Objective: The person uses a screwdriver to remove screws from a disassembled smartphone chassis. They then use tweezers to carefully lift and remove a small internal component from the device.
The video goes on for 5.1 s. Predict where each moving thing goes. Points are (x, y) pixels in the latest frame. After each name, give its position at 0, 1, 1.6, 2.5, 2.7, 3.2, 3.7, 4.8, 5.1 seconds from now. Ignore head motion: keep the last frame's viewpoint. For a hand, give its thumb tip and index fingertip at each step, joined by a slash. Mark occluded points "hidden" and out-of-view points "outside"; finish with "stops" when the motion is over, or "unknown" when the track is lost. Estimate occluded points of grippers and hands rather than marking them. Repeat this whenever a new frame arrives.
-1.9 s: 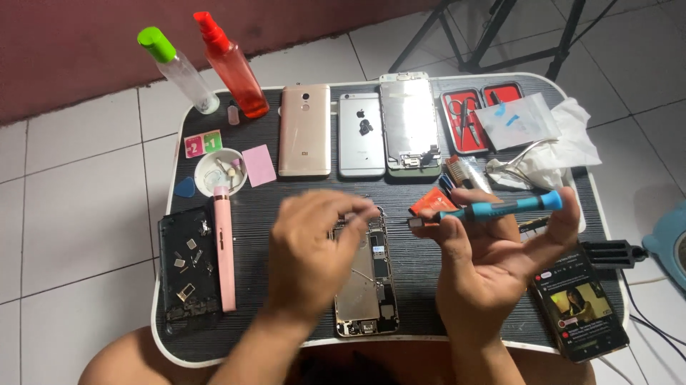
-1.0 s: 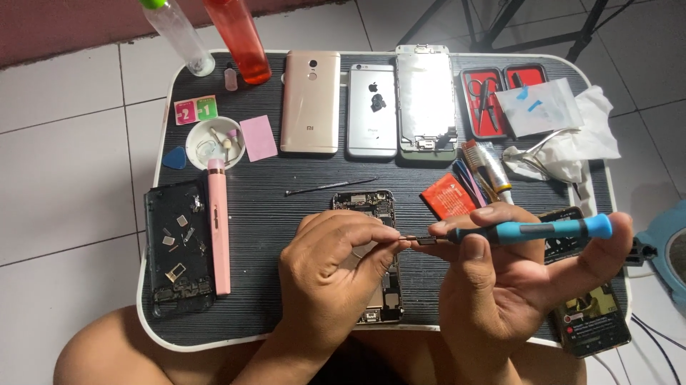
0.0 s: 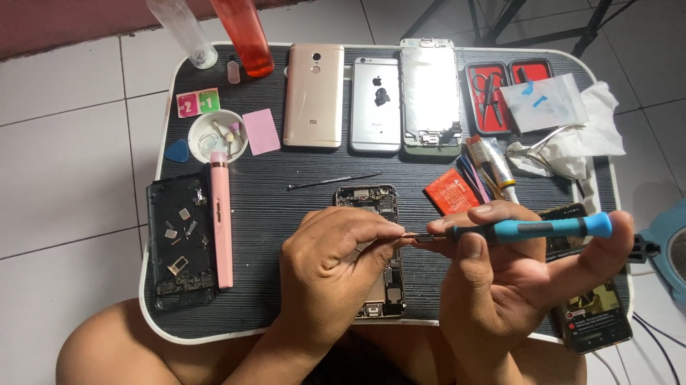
blue precision screwdriver: (508, 230) (440, 193) (369, 165) (354, 170) (352, 174) (359, 169) (353, 181) (355, 179) (357, 178)
left hand: (403, 236)/(397, 234) (358, 257)/(332, 220) (376, 274)/(336, 213) (371, 272)/(336, 207) (358, 272)/(335, 208) (369, 255)/(313, 192) (360, 253)/(314, 192) (357, 250)/(314, 203) (354, 250)/(313, 205)
right hand: (472, 234)/(611, 231) (408, 205)/(488, 174) (362, 175)/(387, 146) (351, 181)/(366, 155) (349, 186)/(365, 161) (345, 184)/(380, 171) (346, 191)/(399, 191) (367, 181)/(384, 172) (352, 187)/(388, 170)

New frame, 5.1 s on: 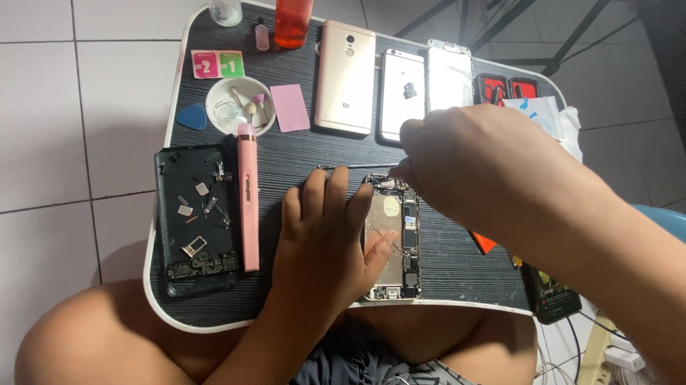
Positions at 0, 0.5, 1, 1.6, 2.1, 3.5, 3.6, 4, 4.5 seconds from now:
blue precision screwdriver: (404, 167) (401, 168) (487, 159) (393, 206) (567, 229) (581, 241) (612, 252) (543, 216) (529, 247)
left hand: (387, 236)/(363, 190) (387, 238)/(365, 192) (394, 239)/(371, 188) (385, 235)/(377, 182) (385, 237)/(383, 188) (411, 172)/(413, 128) (419, 164)/(426, 131) (446, 220)/(439, 208) (420, 245)/(420, 247)
right hand: (400, 175)/(434, 161) (420, 166)/(429, 160) (449, 171)/(474, 169) (388, 214)/(388, 180) (565, 220)/(541, 177) (559, 228)/(547, 237) (600, 240)/(565, 244) (539, 230)/(591, 189) (488, 249)/(598, 249)

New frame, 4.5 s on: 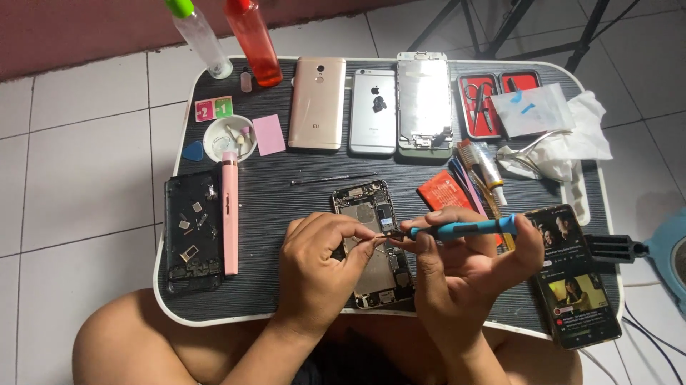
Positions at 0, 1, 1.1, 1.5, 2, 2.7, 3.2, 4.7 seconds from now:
blue precision screwdriver: (452, 230) (438, 228) (440, 224) (466, 179) (481, 200) (466, 216) (464, 233) (442, 235)
open smartphone chassis: (372, 245) (372, 245) (372, 245) (372, 245) (379, 243) (379, 238) (383, 237) (376, 234)
left hand: (376, 240)/(368, 239) (379, 234)/(368, 236) (379, 232)/(367, 228) (383, 243)/(365, 216) (395, 242)/(364, 191) (369, 261)/(391, 221) (377, 260)/(399, 223) (379, 285)/(402, 253)
right hand: (426, 238)/(506, 224) (413, 232)/(490, 220) (417, 232)/(487, 218) (448, 188)/(517, 163) (467, 207)/(529, 187) (446, 224)/(512, 206) (446, 240)/(505, 225) (430, 240)/(479, 231)

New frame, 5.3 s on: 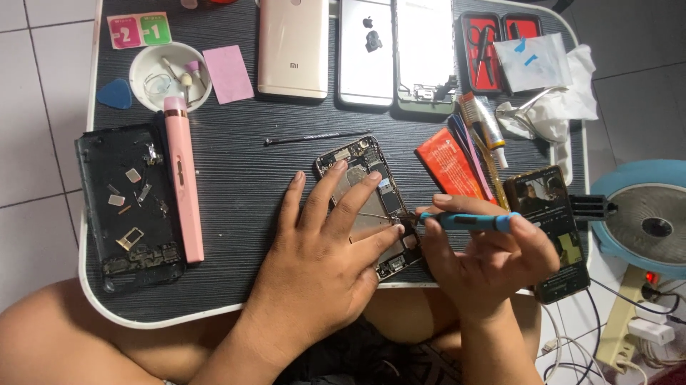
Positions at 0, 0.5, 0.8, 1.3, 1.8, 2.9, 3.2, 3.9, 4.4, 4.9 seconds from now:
blue precision screwdriver: (459, 220) (482, 206) (479, 204) (475, 203) (496, 195) (481, 204) (480, 205) (489, 199) (471, 220) (467, 218)
left hand: (373, 267)/(401, 233) (394, 230)/(386, 211) (389, 218)/(383, 205) (386, 218)/(383, 207) (395, 212)/(385, 211) (390, 210)/(377, 209) (391, 210)/(378, 209) (394, 230)/(381, 188) (374, 263)/(403, 235) (373, 262)/(404, 234)
right hand: (432, 226)/(508, 229) (476, 216)/(560, 192) (466, 215)/(551, 191) (456, 221)/(550, 191) (475, 207)/(568, 185) (451, 214)/(549, 202) (450, 213)/(546, 203) (462, 207)/(558, 194) (443, 223)/(524, 224) (440, 225)/(521, 227)

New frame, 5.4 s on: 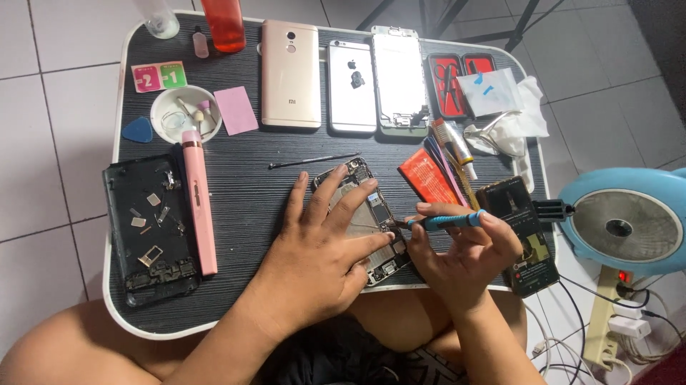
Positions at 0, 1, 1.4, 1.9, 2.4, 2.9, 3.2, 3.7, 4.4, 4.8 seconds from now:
blue precision screwdriver: (437, 222) (406, 224) (408, 224) (407, 222) (404, 222) (437, 217) (413, 214) stops
open smartphone chassis: (359, 222) (359, 222) (359, 222) (359, 222) (359, 222) (359, 222) (359, 222) (368, 230) (371, 228) (374, 226)
left hand: (364, 267)/(391, 241) (362, 267)/(384, 242) (363, 265)/(383, 242) (364, 267)/(383, 242) (362, 266)/(383, 240) (377, 258)/(370, 223) (381, 260)/(378, 233) (392, 259)/(383, 256) (367, 281)/(403, 265) (364, 281)/(394, 260)
right hand: (414, 230)/(474, 227) (410, 242)/(439, 238) (412, 250)/(429, 244) (406, 235)/(444, 235) (431, 231)/(430, 225) (448, 240)/(452, 229) (412, 264)/(424, 250) (395, 286)/(412, 258) (413, 284)/(427, 262) (415, 281)/(432, 264)

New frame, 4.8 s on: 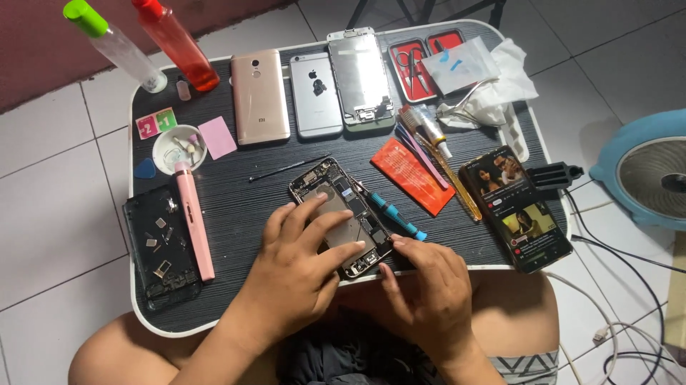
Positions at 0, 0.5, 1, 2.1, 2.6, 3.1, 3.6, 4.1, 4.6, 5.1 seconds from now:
open smartphone chassis: (343, 218) (333, 222) (322, 241) stops
pink tweezers: (426, 156) (426, 156) (400, 139) (392, 279) (387, 288) (375, 261) (381, 272) (374, 263) (374, 254) (378, 255)
left hand: (335, 271)/(360, 247) (335, 247)/(357, 219) (326, 274)/(330, 229) (320, 273)/(337, 234) (324, 279)/(341, 237) (324, 274)/(344, 235) (327, 278)/(345, 238) (326, 276)/(346, 235) (333, 281)/(355, 235) (329, 273)/(356, 231)
right hand: (385, 266)/(396, 246) (409, 206)/(417, 194) (408, 145)/(420, 157) (369, 273)/(367, 261) (364, 276)/(364, 267) (367, 279)/(364, 262) (370, 279)/(371, 268) (368, 278)/(364, 261) (360, 277)/(366, 253) (373, 269)/(372, 257)

